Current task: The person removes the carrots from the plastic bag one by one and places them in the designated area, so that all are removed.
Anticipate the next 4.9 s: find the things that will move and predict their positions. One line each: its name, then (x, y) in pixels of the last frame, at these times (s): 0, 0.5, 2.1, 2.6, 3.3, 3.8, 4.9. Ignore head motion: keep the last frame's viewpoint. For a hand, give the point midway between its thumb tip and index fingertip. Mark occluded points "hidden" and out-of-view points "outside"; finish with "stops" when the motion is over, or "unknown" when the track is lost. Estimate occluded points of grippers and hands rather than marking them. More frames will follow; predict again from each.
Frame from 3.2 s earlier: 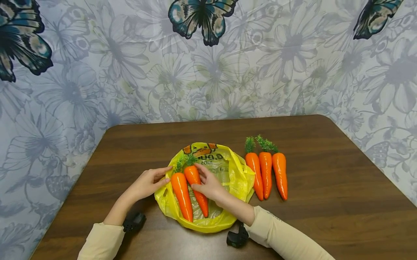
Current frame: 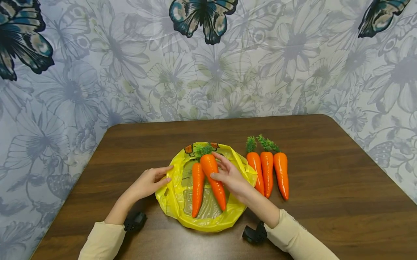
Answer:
orange artificial carrot with green leaves: (214, 178) (222, 174) (218, 177) (212, 183) (207, 187) stops
right hand: (210, 164) (218, 161) (215, 164) (209, 170) (203, 174) (204, 170) (201, 170)

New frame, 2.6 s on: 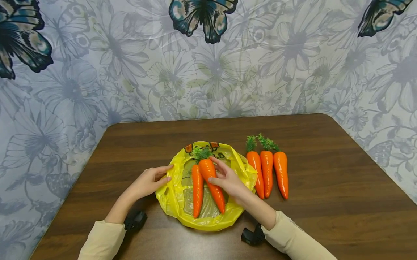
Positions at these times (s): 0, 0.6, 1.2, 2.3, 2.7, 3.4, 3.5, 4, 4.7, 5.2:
orange artificial carrot with green leaves: (212, 182) (206, 186) (207, 184) (204, 184) (205, 184) (203, 187) (202, 187) (199, 189) (197, 189) (194, 189)
orange artificial carrot with green leaves: (197, 188) (192, 190) (193, 191) (193, 191) (195, 191) (194, 192) (193, 192) (189, 194) stops
right hand: (208, 169) (203, 173) (204, 169) (200, 169) (201, 169) (200, 171) (200, 172) (197, 174) (194, 174) (190, 174)

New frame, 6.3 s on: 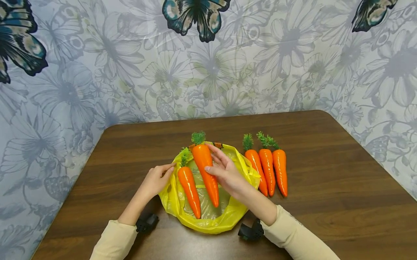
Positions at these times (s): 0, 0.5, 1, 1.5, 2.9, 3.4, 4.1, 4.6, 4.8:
orange artificial carrot with green leaves: (207, 170) (227, 161) (257, 154) (280, 158) (299, 162) (296, 167) stops
right hand: (205, 156) (228, 147) (259, 140) (285, 142) (301, 149) (297, 155) (295, 154) (298, 152) (298, 148)

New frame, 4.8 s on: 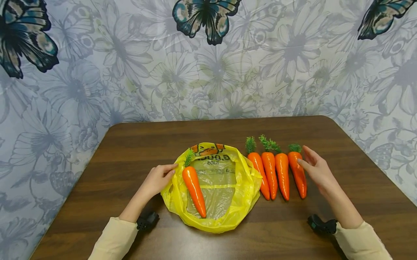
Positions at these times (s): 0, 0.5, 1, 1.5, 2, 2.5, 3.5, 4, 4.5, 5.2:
orange artificial carrot with green leaves: (194, 189) (194, 189) (194, 189) (194, 189) (195, 188) (190, 189) (200, 181) (214, 175) (227, 173) (259, 163)
right hand: (301, 152) (244, 149) (193, 174) (188, 178) (189, 178) (186, 179) (197, 170) (211, 163) (225, 161) (260, 151)

